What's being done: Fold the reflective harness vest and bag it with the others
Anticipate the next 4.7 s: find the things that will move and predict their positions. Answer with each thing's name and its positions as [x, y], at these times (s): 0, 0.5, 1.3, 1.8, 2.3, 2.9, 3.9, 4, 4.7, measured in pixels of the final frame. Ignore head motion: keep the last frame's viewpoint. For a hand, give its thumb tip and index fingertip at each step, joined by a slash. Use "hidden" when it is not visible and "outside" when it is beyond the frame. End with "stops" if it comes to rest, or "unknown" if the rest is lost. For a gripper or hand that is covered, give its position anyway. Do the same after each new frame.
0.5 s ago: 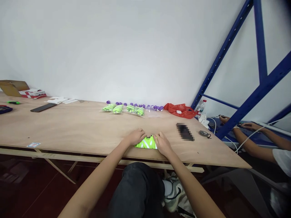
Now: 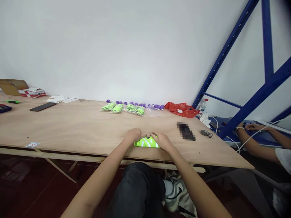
neon green reflective harness vest: [147, 142] [146, 142] [158, 141] [163, 136] [164, 132] [167, 132] [165, 132] [165, 132] [165, 129]
clear plastic zip bag: [153, 112] [153, 112] [153, 112] [153, 112] [154, 112] [152, 115] stops
left hand: [146, 135]/[139, 135] [147, 135]/[141, 134] [154, 128]/[153, 130] [160, 123]/[159, 125] [156, 118]/[157, 115] [151, 122]/[154, 117] [155, 130]/[162, 126] [157, 129]/[162, 127] [158, 126]/[159, 125]
right hand: [152, 134]/[151, 135] [150, 134]/[152, 134] [154, 136]/[153, 129] [160, 131]/[158, 125] [163, 127]/[162, 123] [166, 128]/[167, 124] unknown

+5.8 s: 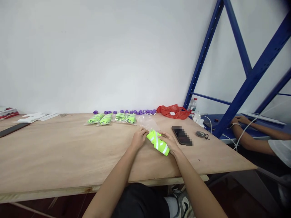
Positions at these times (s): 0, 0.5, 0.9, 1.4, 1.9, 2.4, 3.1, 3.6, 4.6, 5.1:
neon green reflective harness vest: [158, 143] [158, 140] [159, 140] [158, 141] [158, 140] [154, 141] [153, 139] [155, 138] [151, 130] [150, 131]
left hand: [147, 133]/[150, 134] [147, 132]/[150, 134] [150, 134]/[151, 137] [153, 137]/[153, 139] [152, 131]/[149, 137] [151, 129]/[150, 128] [153, 132]/[152, 131] [158, 137]/[156, 134] [152, 131]/[151, 129] [151, 130]/[149, 127]

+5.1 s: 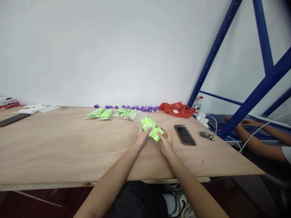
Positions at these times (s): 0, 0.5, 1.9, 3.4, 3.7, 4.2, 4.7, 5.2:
neon green reflective harness vest: [152, 128] [149, 126] [143, 125] [145, 128] [146, 128] [146, 128] [146, 129] [149, 140]
clear plastic zip bag: [145, 122] [146, 124] [144, 126] [145, 129] [146, 128] [146, 128] [146, 129] [148, 139]
left hand: [154, 128]/[151, 125] [156, 131]/[153, 128] [153, 128]/[152, 129] [152, 137]/[156, 132] [151, 133]/[154, 132] [149, 129]/[152, 129] [149, 129]/[151, 128] [143, 123]/[144, 126]
right hand: [158, 132]/[162, 130] [156, 133]/[157, 131] [149, 138]/[151, 137] [153, 134]/[154, 137] [153, 134]/[154, 136] [159, 133]/[158, 128] [157, 135]/[157, 127] [164, 130]/[161, 132]

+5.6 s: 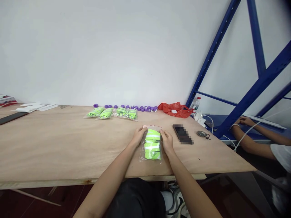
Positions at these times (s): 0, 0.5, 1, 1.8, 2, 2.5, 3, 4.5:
left hand: [149, 127]/[149, 130] [151, 130]/[151, 132] [152, 131]/[152, 132] [151, 129]/[150, 132] [151, 130]/[150, 131] [151, 131]/[151, 132] [151, 130]/[151, 132] [153, 132]/[152, 133]

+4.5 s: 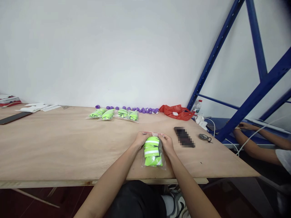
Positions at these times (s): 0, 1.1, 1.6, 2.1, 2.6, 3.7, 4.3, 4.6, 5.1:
neon green reflective harness vest: [153, 151] [153, 153] [152, 154] [152, 155] [152, 156] [152, 151] [154, 147] [155, 142] [151, 134]
clear plastic zip bag: [153, 151] [153, 152] [152, 153] [152, 154] [152, 155] [152, 150] [154, 147] [155, 142] [152, 135]
left hand: [154, 134]/[153, 135] [154, 135]/[154, 136] [156, 136]/[154, 137] [157, 137]/[155, 137] [157, 138]/[155, 138] [153, 134]/[152, 136] [155, 137]/[156, 136] [156, 138]/[154, 131] [145, 134]/[150, 134]
right hand: [158, 134]/[157, 136] [157, 135]/[156, 136] [156, 136]/[155, 138] [155, 137]/[155, 139] [154, 137]/[156, 140] [158, 136]/[158, 138] [163, 133]/[162, 135] [168, 131]/[166, 133] [170, 130]/[166, 133]

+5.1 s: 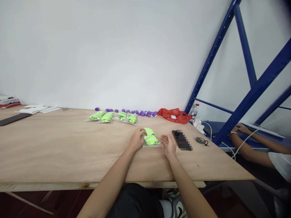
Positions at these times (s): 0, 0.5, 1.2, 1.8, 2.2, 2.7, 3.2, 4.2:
neon green reflective harness vest: [150, 137] [148, 129] [143, 121] stops
clear plastic zip bag: [151, 138] [148, 131] [144, 122] stops
left hand: [143, 136]/[148, 136] [150, 140]/[154, 139] [148, 131]/[146, 124] [147, 134]/[144, 127] [139, 138]/[137, 131] [117, 140]/[116, 134] [117, 139]/[117, 133] [123, 133]/[124, 134]
right hand: [168, 133]/[164, 136] [166, 133]/[163, 137] [156, 138]/[155, 142] [154, 142]/[153, 141] [155, 144]/[154, 144] [156, 146]/[155, 145] [153, 141]/[153, 141] [145, 127]/[146, 126]

